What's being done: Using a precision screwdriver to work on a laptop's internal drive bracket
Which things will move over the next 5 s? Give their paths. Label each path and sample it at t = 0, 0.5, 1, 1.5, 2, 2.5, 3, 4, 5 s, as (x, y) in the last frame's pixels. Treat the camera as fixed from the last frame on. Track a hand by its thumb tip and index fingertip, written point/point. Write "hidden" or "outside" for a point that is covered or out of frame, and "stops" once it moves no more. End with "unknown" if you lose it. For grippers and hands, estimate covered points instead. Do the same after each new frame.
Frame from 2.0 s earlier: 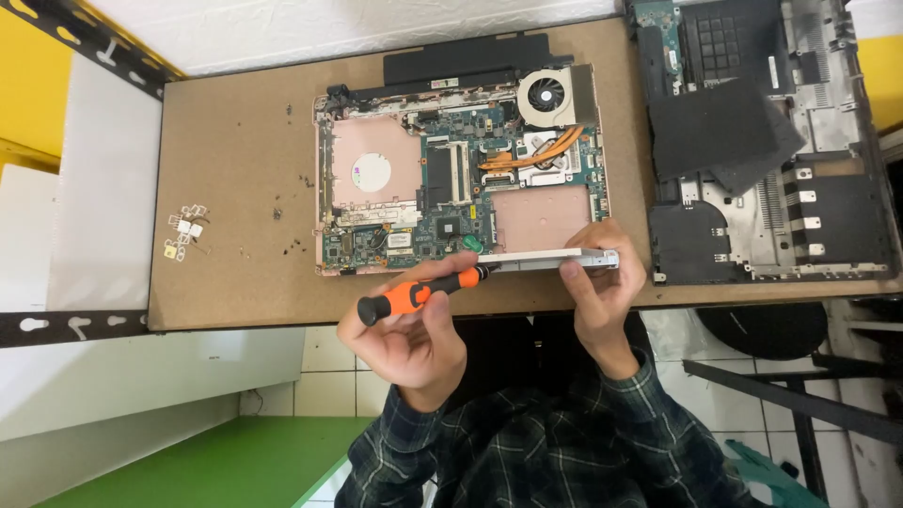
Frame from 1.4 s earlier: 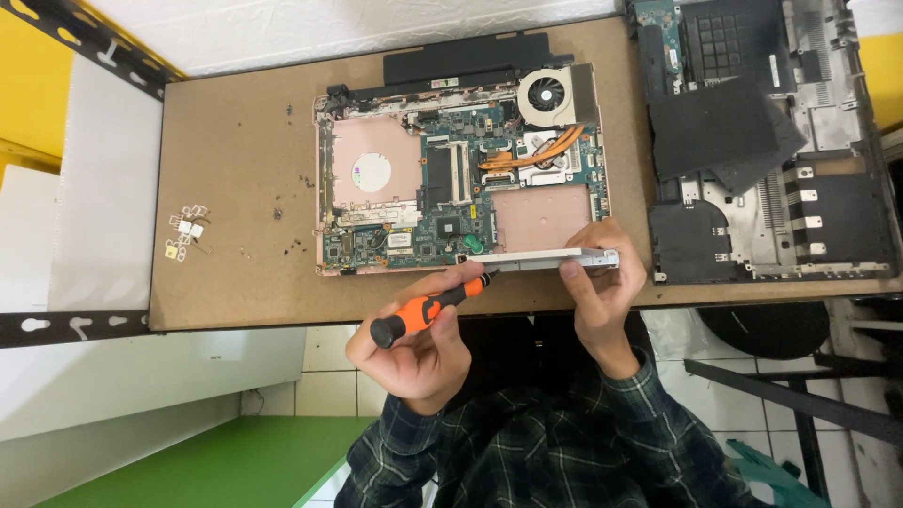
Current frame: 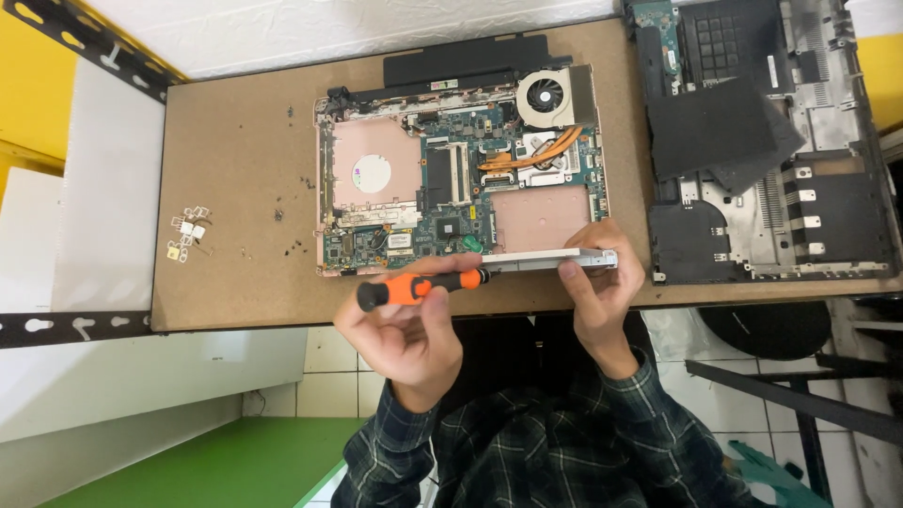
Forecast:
orange and black precision screwdriver: (429, 285) (409, 271) (411, 286) (411, 293) (437, 331) (444, 335) stops
left hand: (448, 287)/(388, 272) (404, 274)/(386, 250) (393, 286)/(383, 274) (398, 294)/(397, 287) (443, 334)/(427, 332) (453, 338)/(439, 342) stops

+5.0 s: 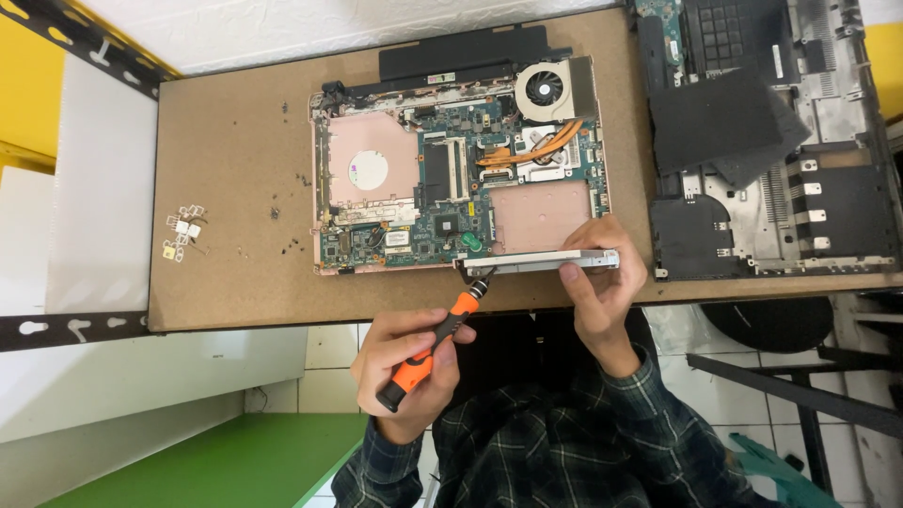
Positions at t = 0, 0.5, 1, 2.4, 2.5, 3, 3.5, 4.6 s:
orange and black precision screwdriver: (437, 339) (437, 339) (437, 340) (443, 337) (443, 337) (439, 335) (439, 335) (418, 323)
left hand: (446, 340)/(432, 345) (446, 342)/(432, 346) (447, 343)/(433, 345) (451, 341)/(440, 343) (451, 339)/(440, 341) (447, 339)/(434, 340) (437, 346)/(426, 337) (411, 323)/(399, 323)

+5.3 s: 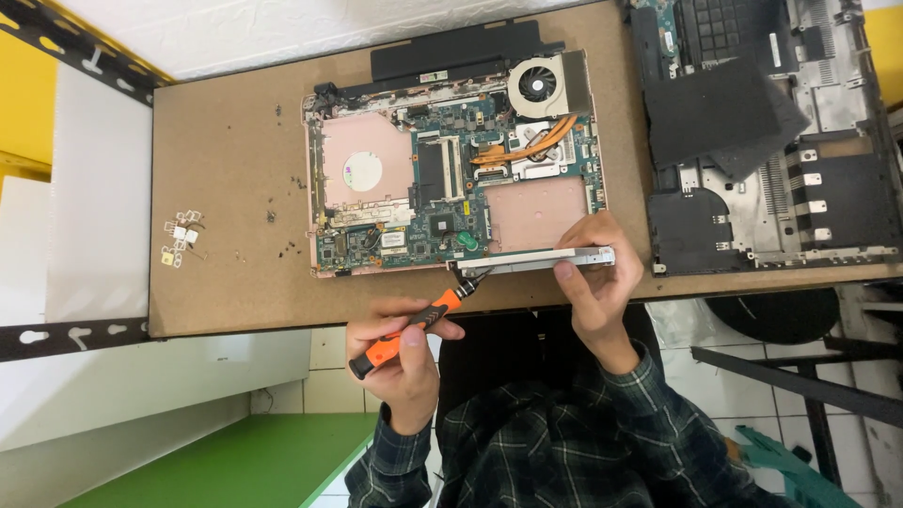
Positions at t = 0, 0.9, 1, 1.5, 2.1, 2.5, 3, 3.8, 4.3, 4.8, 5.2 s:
orange and black precision screwdriver: (418, 325) (418, 327) (418, 327) (414, 324) (396, 316) (408, 304) stops
left hand: (412, 325)/(400, 325) (419, 331)/(404, 332) (418, 329)/(402, 331) (418, 323)/(404, 328) (402, 324)/(369, 324) (418, 306)/(393, 306) (420, 308)/(394, 307) (415, 307)/(391, 306) (410, 301)/(385, 300) stops

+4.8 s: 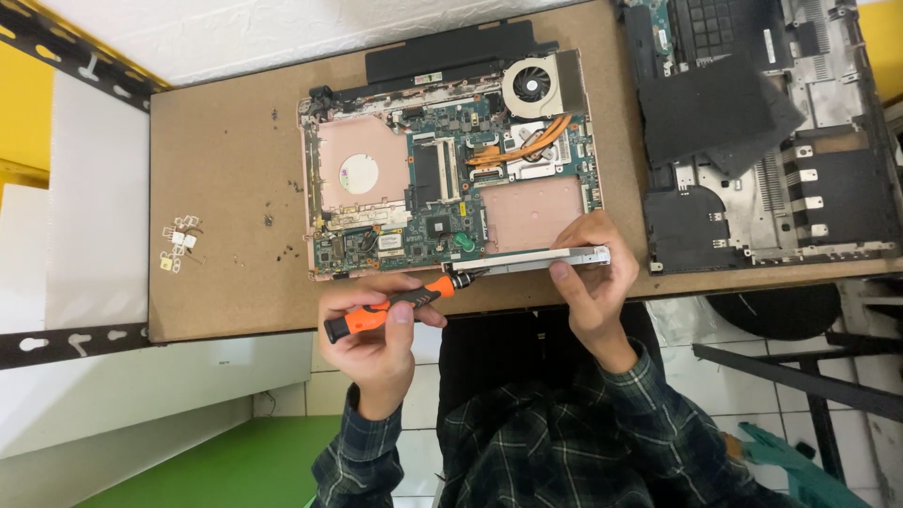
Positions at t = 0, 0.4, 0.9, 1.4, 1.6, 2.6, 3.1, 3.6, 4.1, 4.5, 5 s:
orange and black precision screwdriver: (404, 301) (404, 302) (406, 302) (405, 309) (409, 313) (424, 291) (443, 276) (441, 274) (397, 283) (405, 281) (413, 288)
left hand: (403, 302)/(378, 302) (406, 305)/(381, 305) (412, 306)/(387, 306) (412, 312)/(386, 315) (416, 316)/(389, 319) (440, 287)/(419, 280) (458, 285)/(462, 259) (456, 281)/(452, 257) (410, 284)/(388, 273) (421, 281)/(396, 269) (430, 286)/(403, 277)

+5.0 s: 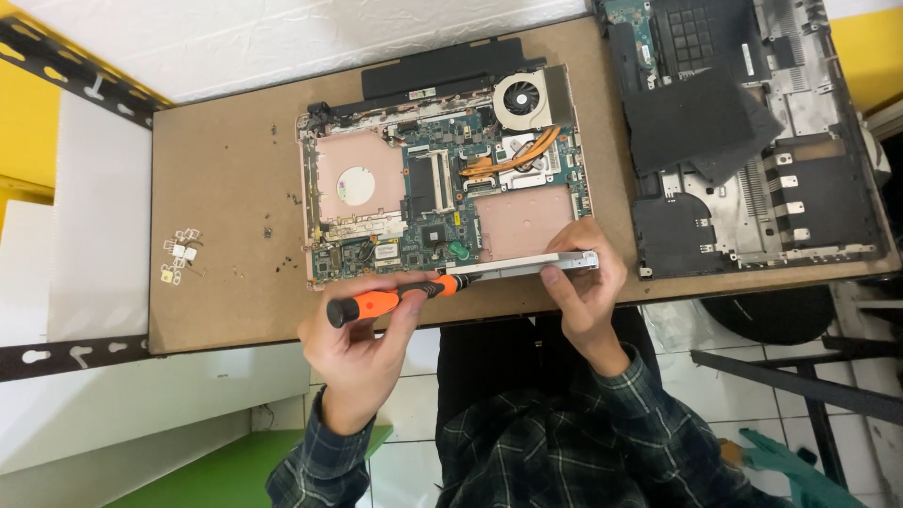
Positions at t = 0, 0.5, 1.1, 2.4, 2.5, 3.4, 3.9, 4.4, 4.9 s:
orange and black precision screwdriver: (406, 295) (428, 299) (420, 303) (406, 308) (406, 308) (407, 306) (410, 305) (424, 310) (424, 317)
left hand: (422, 293)/(397, 285) (440, 298)/(422, 289) (437, 302)/(412, 296) (420, 307)/(395, 302) (418, 305)/(394, 303) (420, 303)/(397, 301) (424, 304)/(400, 298) (442, 309)/(416, 300) (440, 316)/(416, 311)

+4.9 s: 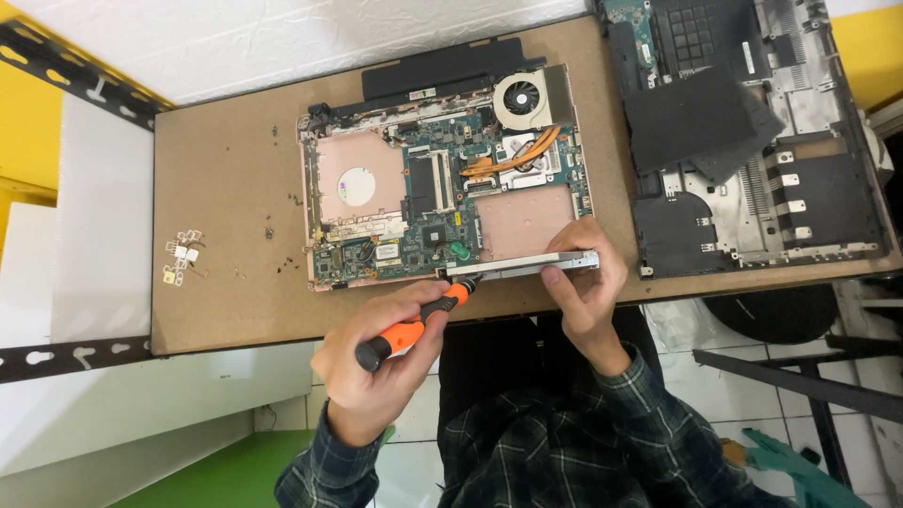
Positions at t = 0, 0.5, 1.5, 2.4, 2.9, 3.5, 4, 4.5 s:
orange and black precision screwdriver: (425, 316) (400, 321) (380, 337) (383, 332) (379, 329) (384, 322) (387, 319) (401, 310)
left hand: (441, 315)/(417, 311) (413, 323)/(388, 318) (387, 339)/(361, 335) (391, 331)/(366, 327) (388, 330)/(365, 326) (391, 324)/(368, 320) (396, 321)/(373, 317) (412, 309)/(388, 308)
right hand: (549, 263)/(552, 252) (548, 259)/(552, 251) (532, 272)/(533, 275) (530, 274)/(539, 278) stops

